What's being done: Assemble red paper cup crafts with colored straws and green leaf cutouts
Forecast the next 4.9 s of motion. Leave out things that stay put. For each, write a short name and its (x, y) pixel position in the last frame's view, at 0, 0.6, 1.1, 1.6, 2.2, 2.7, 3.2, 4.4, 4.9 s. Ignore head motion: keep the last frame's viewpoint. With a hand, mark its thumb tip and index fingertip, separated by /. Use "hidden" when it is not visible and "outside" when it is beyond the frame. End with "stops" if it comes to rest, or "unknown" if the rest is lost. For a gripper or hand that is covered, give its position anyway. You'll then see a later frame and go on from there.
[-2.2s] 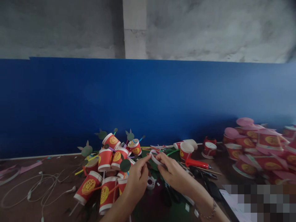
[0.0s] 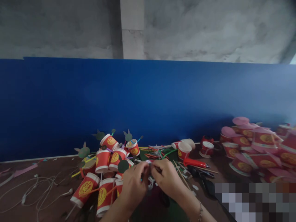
thin white tape roll: (150, 165) (184, 178) (191, 181) stops
dark green leaf cutout: hidden hidden (143, 162) (145, 162) stops
left hand: (148, 168)/(150, 168) (138, 153)/(143, 160) (139, 153)/(147, 163) unknown
right hand: (153, 168)/(155, 177) (179, 167)/(177, 169) (149, 161)/(151, 165) (149, 165)/(150, 165) (154, 162)/(153, 162) (152, 160)/(152, 162) (150, 162)/(151, 168) (148, 162)/(149, 168) (150, 161)/(148, 164)

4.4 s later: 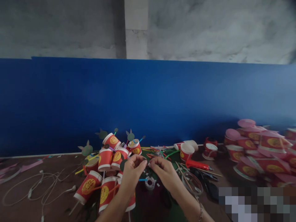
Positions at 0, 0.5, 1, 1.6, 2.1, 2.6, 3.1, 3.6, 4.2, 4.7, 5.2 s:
dark green leaf cutout: (148, 164) (149, 163) (149, 162) (149, 161) (149, 160) (150, 160) (149, 160) (149, 161) (145, 167) (141, 166) (144, 169)
left hand: (148, 161)/(145, 161) (146, 161)/(141, 155) (150, 165)/(148, 160) (149, 163)/(147, 169) (146, 162)/(148, 166) (147, 163)/(149, 166) (147, 162)/(149, 167) (148, 163)/(149, 167) (145, 167)/(147, 170) (142, 164)/(144, 166) (145, 168)/(147, 170)
right hand: (151, 162)/(151, 168) (152, 161)/(150, 164) (151, 165)/(151, 165) (153, 162)/(152, 164) (154, 163)/(151, 166) (153, 163)/(152, 167) (153, 162)/(151, 167) (154, 163)/(152, 167) (161, 171)/(159, 174) (162, 181)/(157, 178) (183, 191)/(178, 186)

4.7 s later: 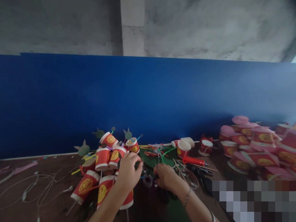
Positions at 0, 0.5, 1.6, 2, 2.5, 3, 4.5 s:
red paper cup craft with blue straw arm: (125, 192) (125, 192) (125, 192) (125, 192) (125, 191) (134, 200) (150, 202)
small glue bottle with blue label: hidden (184, 193) (162, 176) (153, 169) (159, 175) (167, 180) (167, 180)
dark green leaf cutout: (139, 164) (142, 167) (144, 167) (144, 158) (146, 159) (146, 159) (146, 162)
left hand: (140, 162)/(142, 164) (143, 166)/(145, 168) (144, 168)/(146, 169) (145, 169)/(147, 172) (120, 159)/(119, 145) (137, 168)/(136, 143) (145, 171)/(143, 152)
right hand: (160, 178)/(155, 175) (180, 186)/(175, 182) (169, 174)/(168, 173) (151, 167)/(149, 170) (154, 157)/(153, 162) (154, 157)/(152, 157) (151, 162)/(148, 162)

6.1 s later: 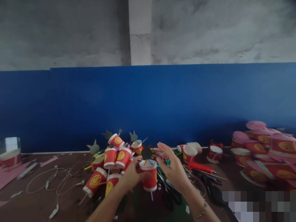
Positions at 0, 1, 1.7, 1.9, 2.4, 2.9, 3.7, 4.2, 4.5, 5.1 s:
thin white tape roll: (198, 186) (198, 186) (198, 186) (198, 186) (198, 186) (198, 186) (190, 184) (154, 169) (151, 174) (151, 176)
red paper cup craft with blue straw arm: (149, 175) hidden (142, 160) stops
dark green leaf cutout: (148, 149) hidden (135, 141) (135, 144) stops
left hand: (151, 174)/(144, 157) (139, 178)/(134, 165) (143, 198)/(151, 194) (140, 192)/(146, 189) (140, 192)/(143, 181) (141, 200)/(150, 190) (146, 199)/(151, 191) (142, 194)/(146, 179) stops

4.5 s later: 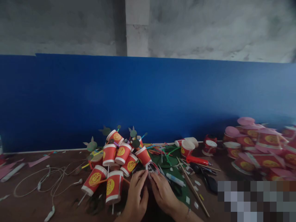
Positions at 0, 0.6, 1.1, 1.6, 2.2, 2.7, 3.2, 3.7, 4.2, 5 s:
thin white tape roll: (154, 169) (154, 171) (153, 174) (153, 175) (166, 162) (181, 165) stops
left hand: (144, 187)/(149, 172) (145, 187)/(149, 173) (145, 185)/(146, 176) (146, 184)/(149, 186) (144, 183)/(147, 185) (145, 180)/(145, 180) (143, 179)/(141, 174) (144, 181)/(143, 174) (144, 181)/(143, 174) (149, 183)/(149, 185)
right hand: (153, 181)/(146, 176) (153, 181)/(149, 184) (152, 183)/(148, 186) (153, 185)/(148, 187) (164, 166)/(160, 166) (154, 184)/(156, 185) (153, 187)/(154, 190) (152, 178)/(151, 184) (151, 180)/(150, 186) (154, 182)/(152, 187)

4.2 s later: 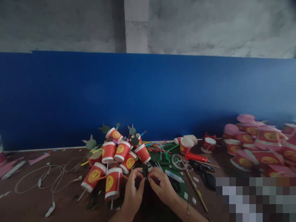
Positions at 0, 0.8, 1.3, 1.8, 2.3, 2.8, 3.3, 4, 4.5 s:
small glue bottle with blue label: (173, 176) (173, 176) (173, 176) (170, 174) (154, 176) (167, 169) (173, 175) stops
left hand: (143, 178)/(141, 170) (147, 179)/(147, 181) (146, 177)/(147, 182) (144, 174)/(143, 180) (142, 173)/(142, 178) (142, 175)/(143, 177) (144, 177)/(145, 180) stops
right hand: (149, 177)/(148, 182) (152, 179)/(150, 183) (151, 179)/(151, 181) (174, 173)/(173, 171) (154, 178)/(153, 176) (171, 168)/(167, 162) (150, 170)/(149, 174) (149, 175)/(145, 179) (153, 170)/(150, 173)

